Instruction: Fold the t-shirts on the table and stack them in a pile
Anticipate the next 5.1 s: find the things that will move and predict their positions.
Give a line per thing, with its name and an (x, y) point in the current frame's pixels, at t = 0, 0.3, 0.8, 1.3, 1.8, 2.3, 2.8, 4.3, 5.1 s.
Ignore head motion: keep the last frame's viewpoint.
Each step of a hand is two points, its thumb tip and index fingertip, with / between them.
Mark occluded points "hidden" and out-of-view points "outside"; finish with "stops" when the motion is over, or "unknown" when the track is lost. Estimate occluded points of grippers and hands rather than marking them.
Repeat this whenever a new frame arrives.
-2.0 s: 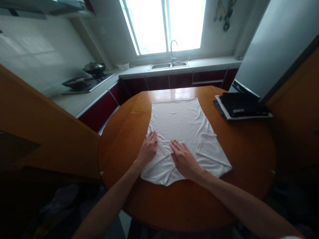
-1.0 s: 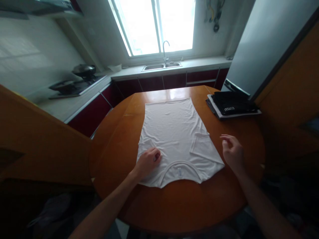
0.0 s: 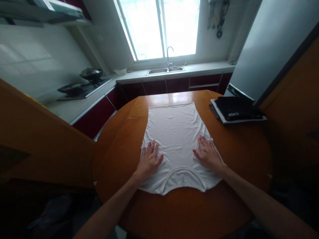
white t-shirt: (176, 141) (176, 141) (176, 141) (176, 141) (176, 141) (176, 141) (177, 142) (178, 150) (176, 137)
left hand: (162, 155)/(158, 144) (161, 154)/(157, 142) (162, 155)/(157, 144) (163, 155)/(157, 143) (163, 155)/(157, 144) (154, 195)/(156, 189) (141, 188)/(159, 183) (136, 197)/(141, 201) (148, 144)/(147, 143)
right hand: (195, 149)/(198, 138) (198, 145)/(200, 135) (195, 150)/(200, 139) (196, 149)/(199, 138) (196, 149)/(199, 139) (217, 179)/(213, 178) (223, 180)/(215, 178) (237, 184)/(231, 186) (206, 136)/(205, 137)

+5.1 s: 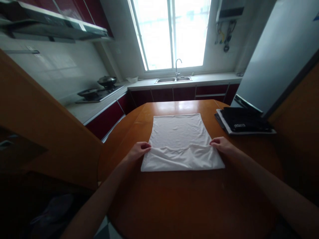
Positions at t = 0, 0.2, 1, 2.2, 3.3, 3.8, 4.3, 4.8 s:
left hand: (153, 148)/(152, 147) (150, 143)/(150, 142) (153, 137)/(152, 137) (173, 147)/(171, 138) (165, 143)/(162, 135) (171, 148)/(169, 140) (148, 137)/(150, 138) (150, 139)/(150, 140)
right hand: (211, 145)/(210, 146) (211, 141)/(210, 141) (208, 136)/(207, 136) (188, 143)/(190, 135) (198, 139)/(201, 132) (192, 145)/(193, 138) (212, 135)/(209, 133) (210, 137)/(210, 138)

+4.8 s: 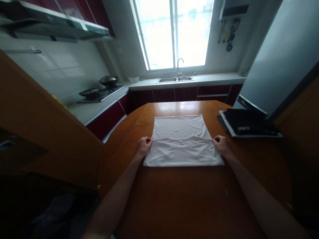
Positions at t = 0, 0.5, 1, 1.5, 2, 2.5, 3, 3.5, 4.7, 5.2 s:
left hand: (151, 141)/(151, 142) (162, 143)/(164, 138) (170, 149)/(169, 140) (156, 142)/(157, 138) (154, 142)/(153, 142) (153, 137)/(153, 138) (166, 144)/(167, 137) (170, 148)/(169, 140) (149, 165)/(153, 159) (145, 162)/(149, 163)
right hand: (212, 139)/(213, 141) (207, 138)/(205, 135) (197, 144)/(198, 136) (208, 140)/(207, 137) (209, 139)/(210, 139) (209, 133)/(211, 136) (205, 138)/(204, 133) (197, 143)/(199, 135) (216, 162)/(210, 154) (220, 160)/(218, 162)

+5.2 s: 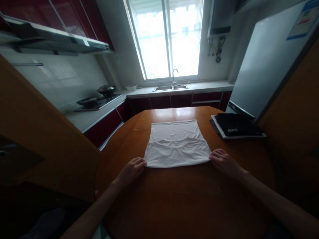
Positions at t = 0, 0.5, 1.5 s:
white t-shirt: (176, 145) (178, 178) (178, 162)
left hand: (143, 166)/(147, 167) (124, 202)/(125, 207) (148, 147)/(148, 147)
right hand: (212, 160)/(211, 163) (242, 194)/(244, 198) (203, 141)/(202, 142)

